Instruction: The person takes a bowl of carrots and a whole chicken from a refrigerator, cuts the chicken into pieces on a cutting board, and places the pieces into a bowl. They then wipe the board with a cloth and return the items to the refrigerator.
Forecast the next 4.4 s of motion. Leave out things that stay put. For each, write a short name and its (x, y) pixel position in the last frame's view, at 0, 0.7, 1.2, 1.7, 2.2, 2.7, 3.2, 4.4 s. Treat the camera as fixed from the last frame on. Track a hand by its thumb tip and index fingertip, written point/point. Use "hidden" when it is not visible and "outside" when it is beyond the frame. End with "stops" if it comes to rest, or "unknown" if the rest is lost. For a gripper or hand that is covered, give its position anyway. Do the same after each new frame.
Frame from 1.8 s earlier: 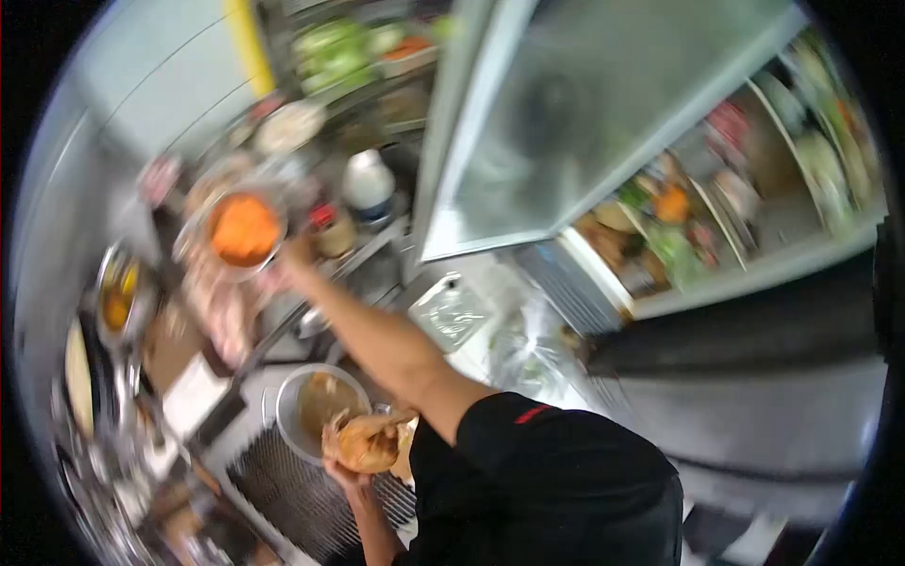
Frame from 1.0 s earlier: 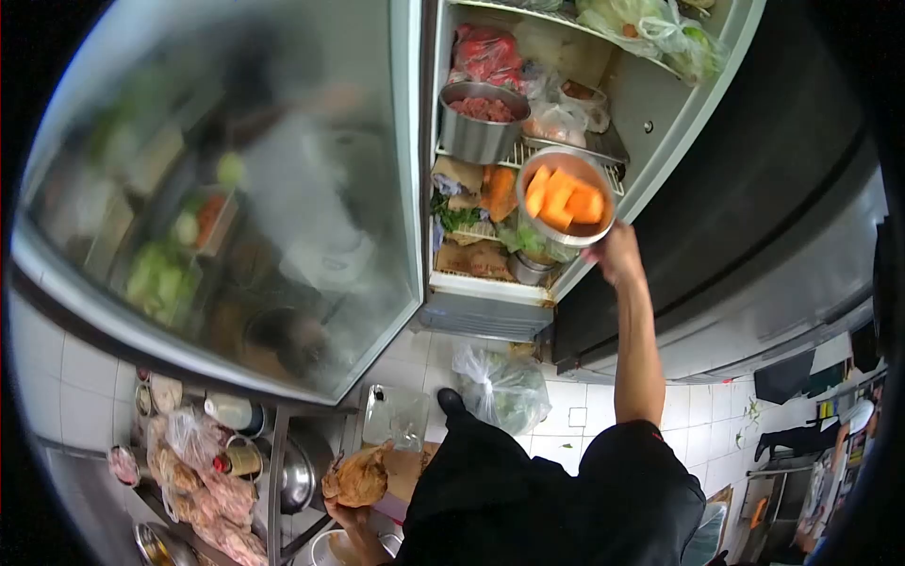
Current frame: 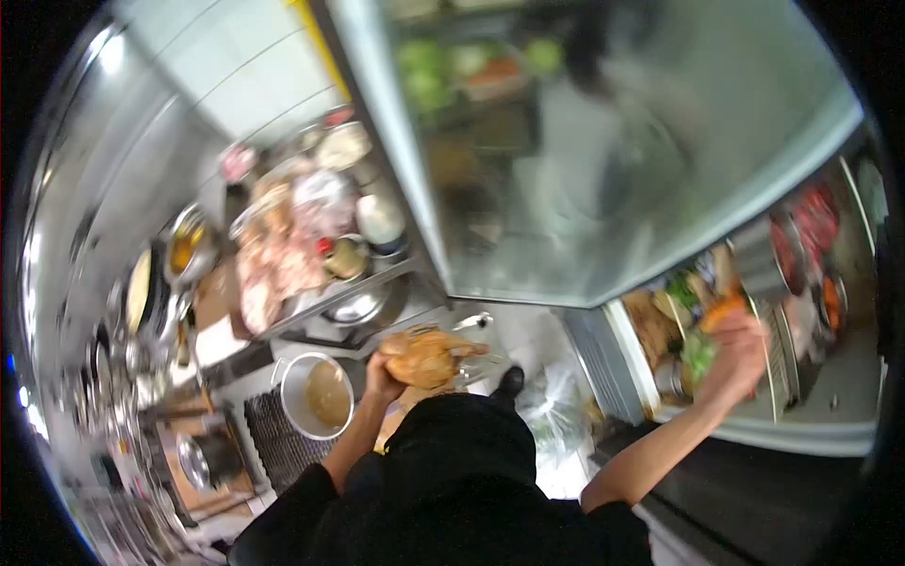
whole cooked chicken: (423, 358) (396, 415) (440, 440) (510, 510) outside outside outside outside
glass refrigerator door: (594, 141) (599, 199) (517, 250) outside stops
left hand: (389, 354)/(405, 335) (364, 404)/(390, 392) (400, 422)/(421, 419) (504, 495)/(522, 493) outside outside outside outside
right hand: (742, 330)/(735, 320) (357, 148)/(417, 111) (344, 347)/(406, 316) outside outside outside outside outside

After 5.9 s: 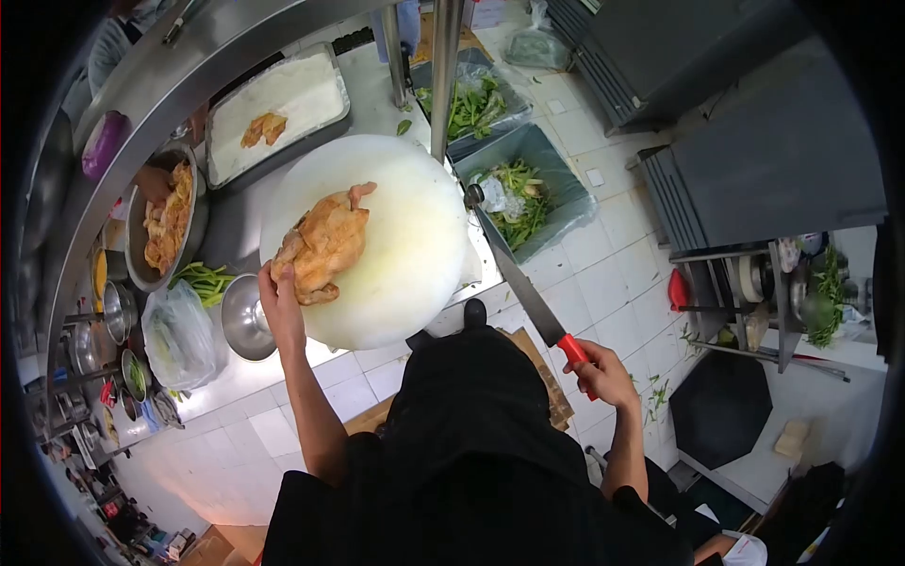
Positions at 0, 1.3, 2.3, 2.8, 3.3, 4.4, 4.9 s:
red-handled knife: (544, 318) (497, 241) stops
black-handled knife: (474, 195) (474, 195) (497, 86) (489, 94) (410, 59) (414, 73) (414, 73)
wide cleaver with wooden handle: hidden hidden hidden hidden hidden (537, 181) (450, 267)
left hand: (283, 264)/(278, 257) (305, 285)/(282, 271) (304, 287)/(281, 273) (304, 287)/(282, 273) (303, 288)/(281, 275) (306, 290)/(279, 270) (324, 296)/(271, 255)
right hand: (579, 366)/(569, 346) (464, 173)/(476, 172) (536, 76)/(533, 76) (519, 69)/(511, 75) (405, 57)/(416, 61) (672, 185)/(669, 187) (513, 339)/(521, 315)

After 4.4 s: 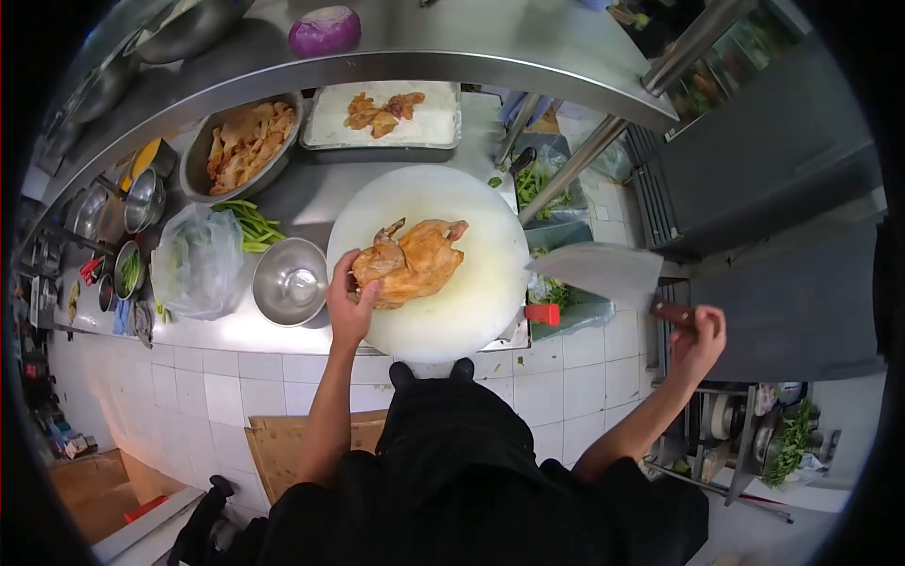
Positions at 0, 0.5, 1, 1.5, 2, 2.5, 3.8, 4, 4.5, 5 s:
whole cooked chicken: (410, 262) (416, 259) (449, 270) (445, 259) (451, 264) (450, 269) (446, 268) (444, 258) (441, 269) (436, 265)
wide cleaver with wooden handle: (611, 276) (514, 317) (526, 327) (508, 346) (528, 327) (506, 332) (439, 332) (421, 325) (448, 319) (442, 323)
left hand: (377, 282)/(357, 252) (402, 295)/(367, 236) (417, 305)/(426, 246) (433, 269)/(417, 224) (441, 270)/(416, 234) (443, 277)/(420, 241) (438, 259)/(400, 250) (428, 249)/(393, 245) (438, 271)/(407, 246) (424, 254)/(391, 253)
right hand: (702, 309)/(699, 310) (541, 394)/(555, 376) (545, 397)/(543, 354) (535, 376)/(531, 384) (558, 330)/(562, 339) (530, 336)/(536, 350) (445, 333)/(445, 347) (433, 323)/(432, 336) (457, 329)/(455, 325) (450, 332)/(450, 334)

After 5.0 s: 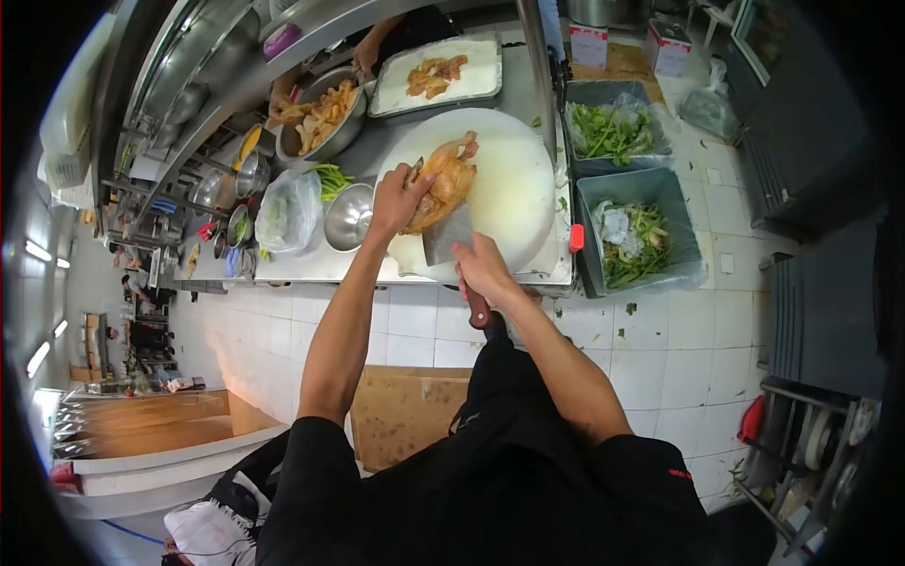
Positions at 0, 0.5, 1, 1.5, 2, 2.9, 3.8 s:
whole cooked chicken: (443, 185) (443, 170) (437, 200) (415, 185) (399, 172) (423, 189) (398, 173)
wide cleaver with wooden handle: (448, 238) (458, 218) (453, 176) (395, 170) (416, 180) (405, 178) (428, 190)
left hand: (432, 177)/(412, 181) (427, 164)/(424, 180) (406, 190)/(401, 157) (409, 218)/(407, 193) (393, 190)/(397, 170) (404, 222)/(410, 195) (438, 135)/(451, 122)
right hand: (455, 246)/(461, 251) (464, 224)/(470, 236) (424, 174)/(437, 178) (407, 192)/(426, 196) (434, 200)/(444, 191) (425, 214)/(435, 208) (438, 215)/(446, 212)

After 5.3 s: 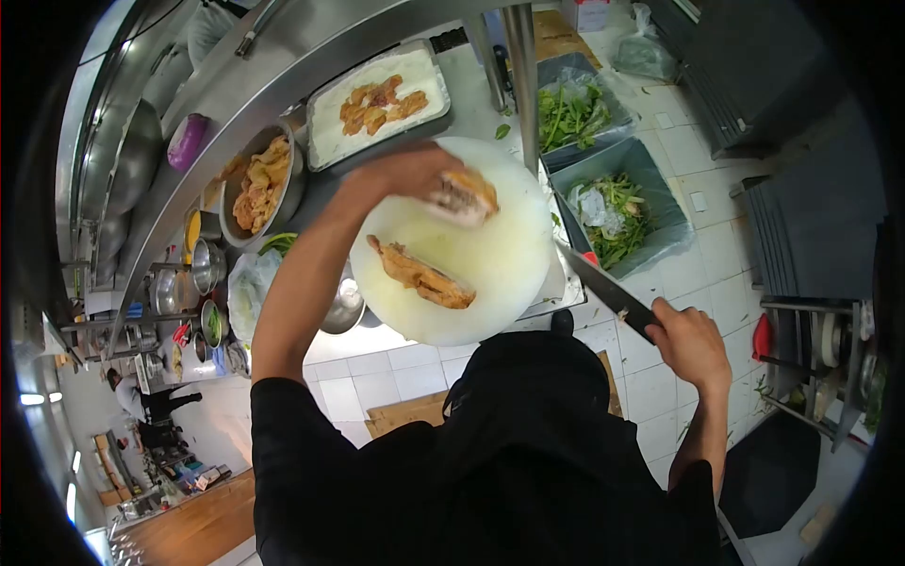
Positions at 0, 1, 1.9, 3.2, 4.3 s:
cooked chicken half: (424, 277) (360, 238) (391, 276) (397, 257) (406, 239)
cooked chicken half: (464, 194) (439, 186) stops
wide cleaver with wooden handle: (608, 293) (579, 256) (549, 287) (405, 251) (543, 269)
left hand: (443, 192)/(461, 179) (366, 272)/(355, 235) (385, 330)/(377, 289) (407, 299)/(391, 284) (422, 268)/(383, 237)
right hand: (655, 330)/(663, 319) (626, 301)/(636, 287) (584, 335)/(588, 329) (440, 247)/(453, 233) (588, 268)/(606, 265)

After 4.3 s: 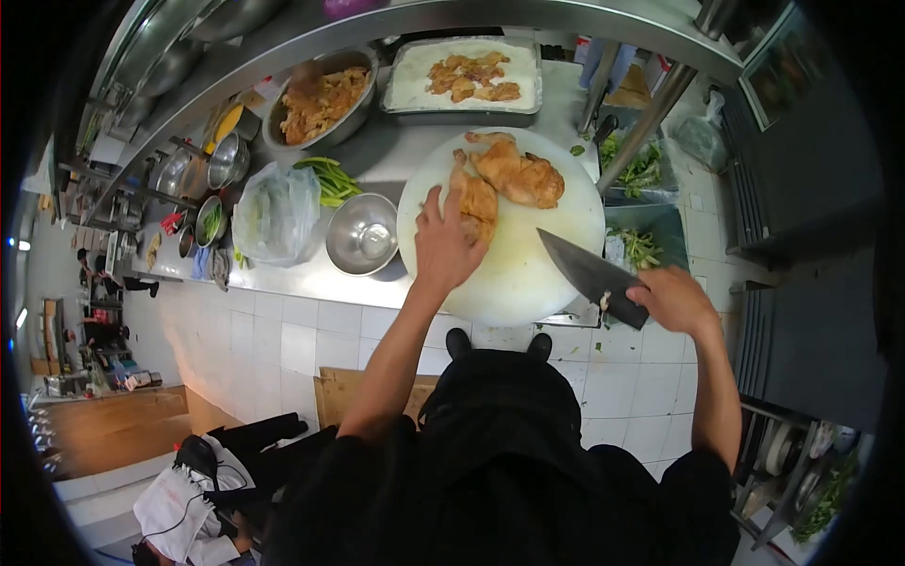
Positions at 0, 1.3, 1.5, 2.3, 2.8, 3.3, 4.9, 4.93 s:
cooked chicken half: (474, 205) (455, 241) (456, 239) (360, 238) (366, 244) (362, 248) hidden hidden
wide cleaver with wooden handle: (594, 279) (528, 293) (534, 302) (554, 298) (502, 229) (492, 219) hidden hidden
left hand: (478, 238)/(458, 193) (472, 217)/(453, 192) (478, 226)/(459, 203) (377, 237)/(376, 218) (360, 238)/(350, 220) (327, 278)/(309, 272) (377, 187)/(364, 173) (377, 187)/(364, 173)
right hand: (635, 292)/(648, 295) (558, 301)/(565, 315) (563, 315)/(567, 331) (586, 325)/(586, 333) (553, 297)/(537, 257) (546, 269)/(530, 249) unknown

